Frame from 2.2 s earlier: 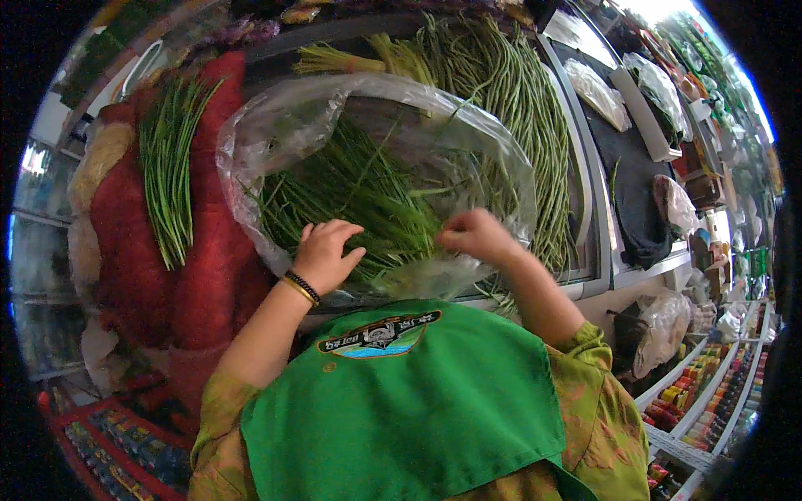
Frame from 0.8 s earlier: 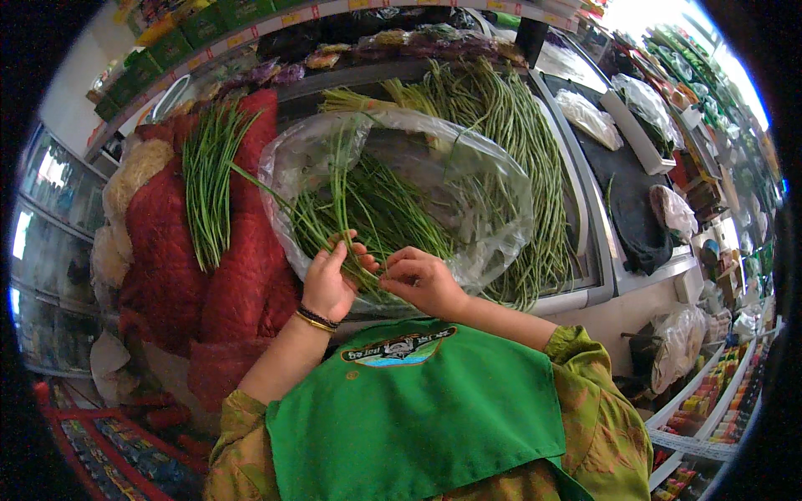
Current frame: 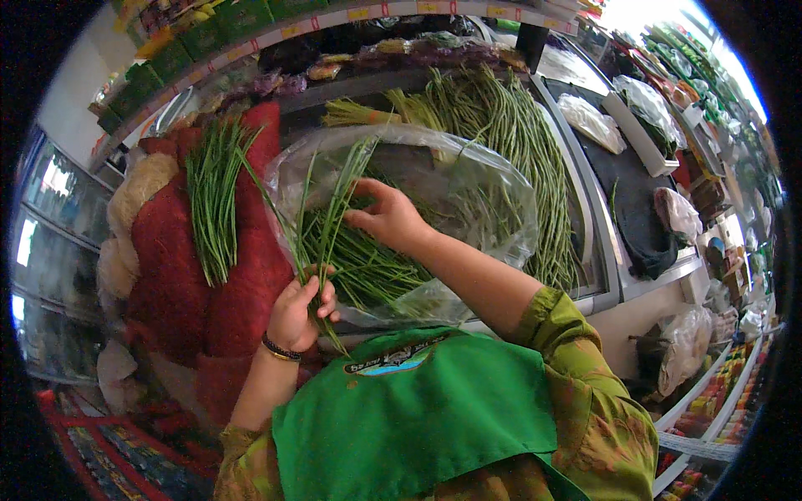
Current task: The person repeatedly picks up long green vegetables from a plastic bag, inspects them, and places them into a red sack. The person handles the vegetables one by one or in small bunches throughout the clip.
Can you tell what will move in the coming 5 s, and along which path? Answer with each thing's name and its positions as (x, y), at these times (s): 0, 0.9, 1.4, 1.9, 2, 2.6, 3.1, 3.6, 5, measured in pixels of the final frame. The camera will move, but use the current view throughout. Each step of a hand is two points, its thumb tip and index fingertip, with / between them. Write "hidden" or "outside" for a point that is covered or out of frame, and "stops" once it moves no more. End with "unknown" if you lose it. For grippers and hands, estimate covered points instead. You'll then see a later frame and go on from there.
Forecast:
small bunch of green chives: (321, 244) (317, 253) (335, 267) (338, 268) (341, 268) (363, 269) (363, 261) (357, 256) hidden
left hand: (313, 277)/(329, 270) (298, 294)/(311, 287) (316, 306)/(329, 299) (331, 314)/(341, 309) (334, 316)/(344, 310) (343, 326)/(352, 316) (345, 324)/(356, 316) (336, 319)/(347, 316) (306, 268)/(299, 248)
right hand: (353, 217)/(355, 188) (363, 226)/(350, 208) (380, 197)/(371, 202) (369, 203)/(366, 211) (370, 204)/(368, 212) (395, 195)/(383, 202) (417, 200)/(405, 196) (415, 209)/(408, 190) (463, 221)/(473, 215)

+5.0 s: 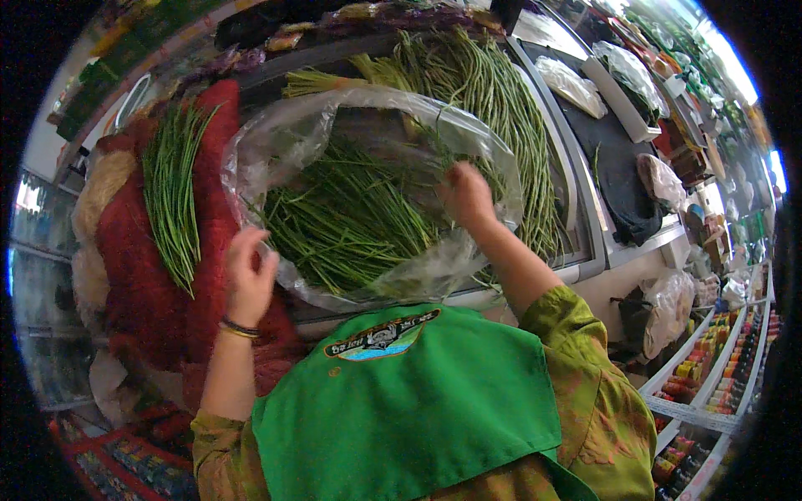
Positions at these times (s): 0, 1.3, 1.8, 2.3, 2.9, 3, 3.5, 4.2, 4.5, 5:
small bunch of green chives: hidden (322, 229) (308, 231) (280, 241) (212, 268) (216, 265) (264, 262) (315, 248) (313, 237) (312, 231)
left hand: (272, 257)/(263, 236) (332, 285)/(320, 262) (322, 272)/(312, 252) (301, 262)/(288, 246) (223, 272)/(212, 255) (235, 273)/(222, 249) (287, 268)/(290, 250) (319, 254)/(332, 243) (348, 261)/(343, 256) (354, 256)/(351, 257)
right hand: (438, 190)/(449, 182) (350, 325)/(355, 310) (351, 278)/(355, 282) (364, 288)/(355, 237) (367, 187)/(339, 164) (352, 199)/(340, 169) (427, 246)/(441, 240) (391, 314)/(392, 311) (380, 302)/(383, 287) (379, 273)/(387, 274)

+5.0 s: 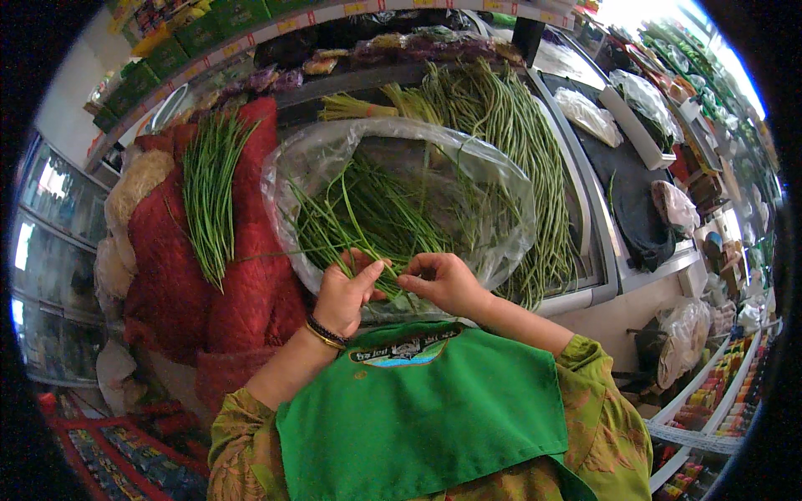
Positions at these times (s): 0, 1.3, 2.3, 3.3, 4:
small bunch of green chives: (345, 238) (379, 250) (379, 240) (353, 254) (175, 176)
left hand: (380, 264)/(377, 265) (353, 302)/(356, 289) (328, 305)/(329, 290) (312, 291)/(315, 279) (184, 203)/(183, 198)
right hand: (401, 281)/(409, 283) (446, 203)/(429, 178) (521, 143)/(497, 128) (526, 136)/(511, 136) (444, 253)/(449, 251)

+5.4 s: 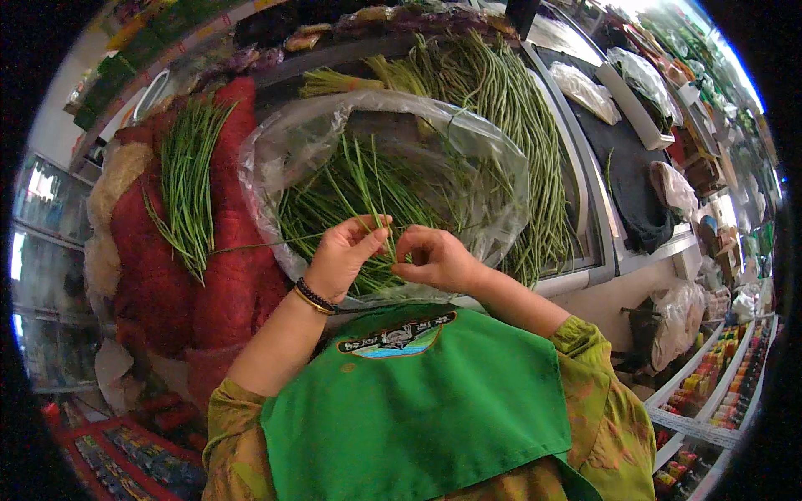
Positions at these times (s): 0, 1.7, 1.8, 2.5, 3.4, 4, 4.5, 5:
small bunch of green chives: (371, 203) (332, 207) (339, 211) (337, 229) (347, 229) (345, 234) (323, 253) (329, 248)
left hand: (380, 233)/(388, 223) (351, 242)/(354, 237) (356, 240)/(357, 237) (352, 237)/(348, 236) (361, 262)/(363, 243) (361, 275)/(359, 248) (305, 337)/(316, 297) (311, 347)/(317, 306)
right hand: (399, 268)/(407, 263) (427, 226)/(437, 236) (421, 232)/(432, 241) (435, 225)/(445, 240) (406, 208)/(408, 222) (385, 233)/(386, 232) (433, 239)/(436, 227) (434, 273)/(429, 265)

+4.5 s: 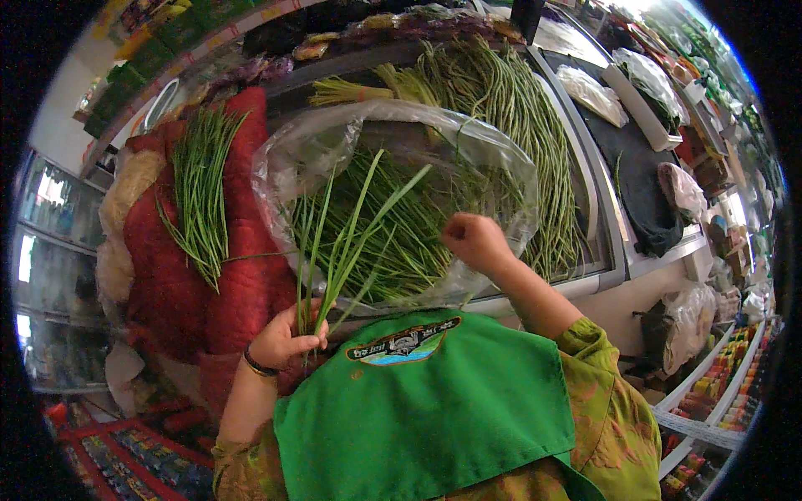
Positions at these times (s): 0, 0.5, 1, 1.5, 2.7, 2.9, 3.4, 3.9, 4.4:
small bunch of green chives: (336, 261) (342, 256) (354, 253) (344, 252) (176, 214) hidden hidden hidden hidden
small bunch of green chives: hidden hidden hidden hidden hidden hidden (399, 221) (366, 206) (353, 214)
left hand: (318, 342)/(329, 303) (325, 352)/(331, 313) (334, 340)/(338, 306) (332, 319)/(334, 293) (175, 244)/(170, 235) (183, 247)/(168, 237) (355, 262)/(362, 254) (385, 260)/(386, 244) (378, 253)/(376, 243)
right hand: (445, 246)/(447, 235) (445, 280)/(440, 272) (407, 201)/(400, 210) (436, 183)/(416, 181) (442, 263)/(445, 254) (441, 271)/(449, 264) (427, 258)/(429, 261) (410, 299)/(414, 294) (419, 277)/(425, 275)

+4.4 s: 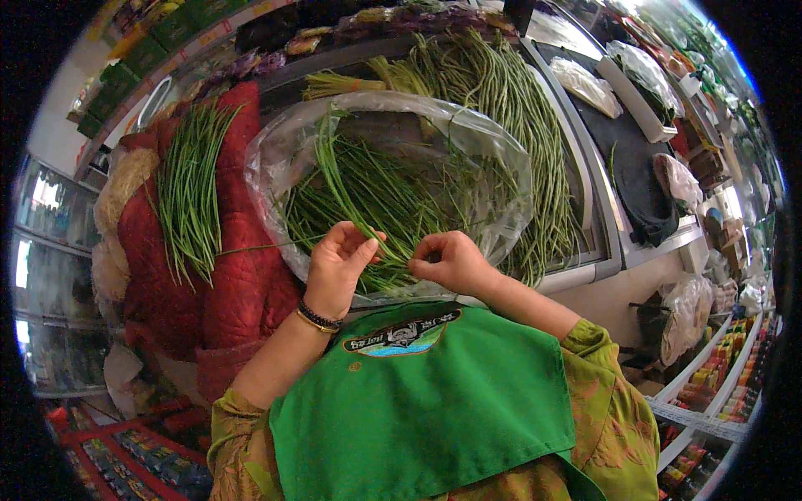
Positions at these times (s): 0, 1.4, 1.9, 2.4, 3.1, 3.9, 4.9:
small bunch of green chives: (346, 203) (345, 206) (301, 245) (232, 261) (218, 261) (256, 217) (338, 200)
left hand: (372, 242)/(370, 232) (381, 248)/(377, 228) (318, 260)/(317, 226) (280, 310)/(279, 273) (271, 324)/(275, 297) (291, 344)/(309, 324) (312, 347)/(326, 327)
right hand: (414, 266)/(420, 264) (406, 268)/(415, 261) (471, 229)/(473, 231) (503, 196)/(508, 181) (458, 208)/(465, 206) (298, 176)/(280, 163) (373, 87)/(355, 92)

